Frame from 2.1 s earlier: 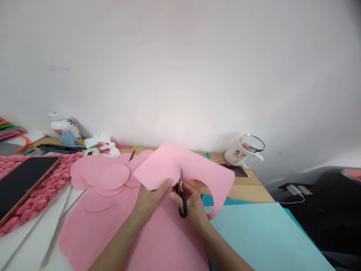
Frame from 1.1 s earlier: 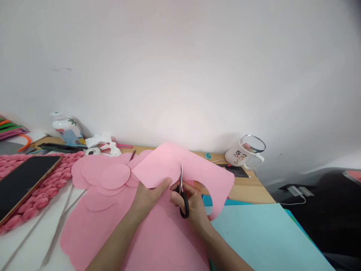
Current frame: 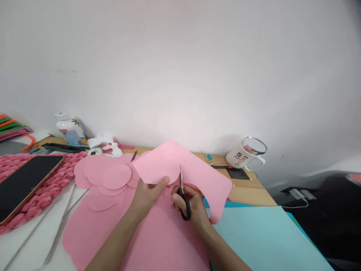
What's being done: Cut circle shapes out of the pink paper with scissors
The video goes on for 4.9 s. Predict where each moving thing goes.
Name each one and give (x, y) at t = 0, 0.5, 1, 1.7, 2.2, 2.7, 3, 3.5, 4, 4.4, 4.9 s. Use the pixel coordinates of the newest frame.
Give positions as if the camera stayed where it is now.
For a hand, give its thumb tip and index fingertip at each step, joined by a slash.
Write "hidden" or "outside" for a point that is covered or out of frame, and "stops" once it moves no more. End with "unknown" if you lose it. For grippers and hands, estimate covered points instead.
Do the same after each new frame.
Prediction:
black-handled scissors: (183, 194) (174, 202) (177, 199) (181, 195) stops
pink paper sheet with curved cutouts: (183, 167) (179, 170) (174, 166) (180, 166) (180, 168) (180, 168) (181, 168) (180, 168) (187, 164) (181, 166) (180, 169)
left hand: (170, 176)/(169, 175) (161, 171)/(159, 166) (158, 172)/(153, 177) (166, 174)/(168, 176) (167, 177)/(168, 176) (167, 177)/(163, 167) (166, 177)/(164, 168) (165, 177)/(164, 168) (165, 177)/(166, 174) (165, 177)/(164, 170) (164, 173)/(161, 168)
right hand: (169, 196)/(175, 202) (163, 210)/(163, 207) unknown

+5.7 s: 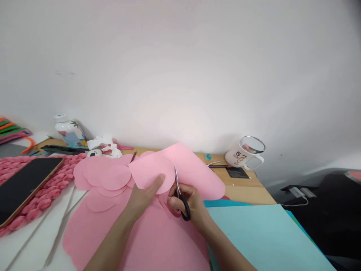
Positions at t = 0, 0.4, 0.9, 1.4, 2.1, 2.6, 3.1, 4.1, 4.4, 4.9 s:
pink paper sheet with curved cutouts: (179, 169) (181, 169) (187, 170) (188, 172) (188, 169) (187, 176) (187, 176) (186, 178) stops
left hand: (162, 174)/(160, 167) (161, 174)/(159, 166) (161, 174)/(159, 166) (162, 174)/(158, 165) (165, 175)/(161, 168) (167, 178)/(163, 168) (167, 179)/(164, 172) (166, 182)/(165, 187) (164, 184)/(165, 187) (168, 182)/(169, 177)

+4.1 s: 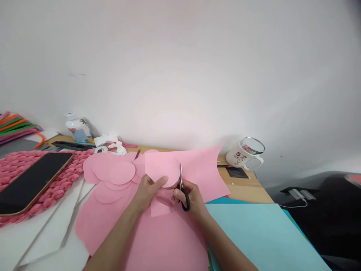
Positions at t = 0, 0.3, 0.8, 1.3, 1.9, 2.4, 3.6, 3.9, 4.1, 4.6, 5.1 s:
black-handled scissors: (182, 187) (181, 189) (181, 189) (172, 180) (172, 183) stops
pink paper sheet with curved cutouts: (188, 175) (188, 176) (187, 176) (181, 168) (179, 169) stops
left hand: (169, 178)/(168, 182) (167, 179)/(167, 183) (171, 178)/(171, 173) (162, 170)/(162, 165) (161, 173)/(160, 174) (162, 174)/(158, 179) (162, 172)/(158, 178) (163, 173)/(159, 177) stops
right hand: (174, 192)/(174, 193) (173, 192)/(174, 195) (171, 189)/(175, 196) (161, 183)/(167, 184) (161, 190)/(167, 185) (161, 191)/(165, 186) (160, 189)/(164, 188) (161, 190)/(167, 188) stops

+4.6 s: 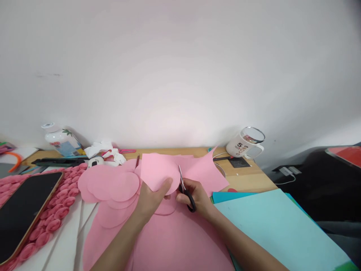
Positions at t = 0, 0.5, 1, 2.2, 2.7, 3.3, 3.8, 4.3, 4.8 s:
left hand: (171, 179)/(168, 182) (172, 180)/(169, 182) (172, 180)/(169, 182) (175, 181)/(173, 197) (176, 181)/(173, 200) (175, 182)/(172, 197) (172, 180)/(169, 195) (171, 179)/(168, 195) (170, 178)/(167, 194)
right hand: (176, 198)/(180, 195) (175, 198)/(181, 194) (175, 198)/(182, 194) (178, 206)/(180, 194) (179, 205)/(180, 197) unknown

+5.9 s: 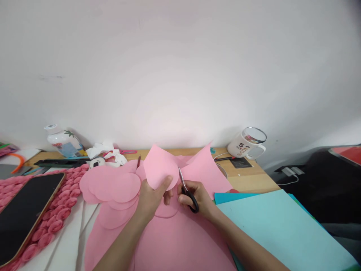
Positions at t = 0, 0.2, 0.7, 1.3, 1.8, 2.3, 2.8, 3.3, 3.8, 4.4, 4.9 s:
left hand: (173, 179)/(170, 195) (174, 181)/(168, 200) (175, 183)/(169, 200) (174, 182)/(169, 198) (174, 181)/(169, 196) (174, 180)/(167, 200) (172, 180)/(167, 199) (172, 176)/(170, 196) (175, 183)/(169, 204) stops
right hand: (176, 198)/(183, 200) (177, 199)/(180, 195) (179, 199)/(181, 195) (178, 198)/(182, 195) (178, 196)/(181, 195) (178, 196)/(182, 196) (179, 197)/(182, 198) (177, 198)/(182, 200) (178, 197)/(180, 192) stops

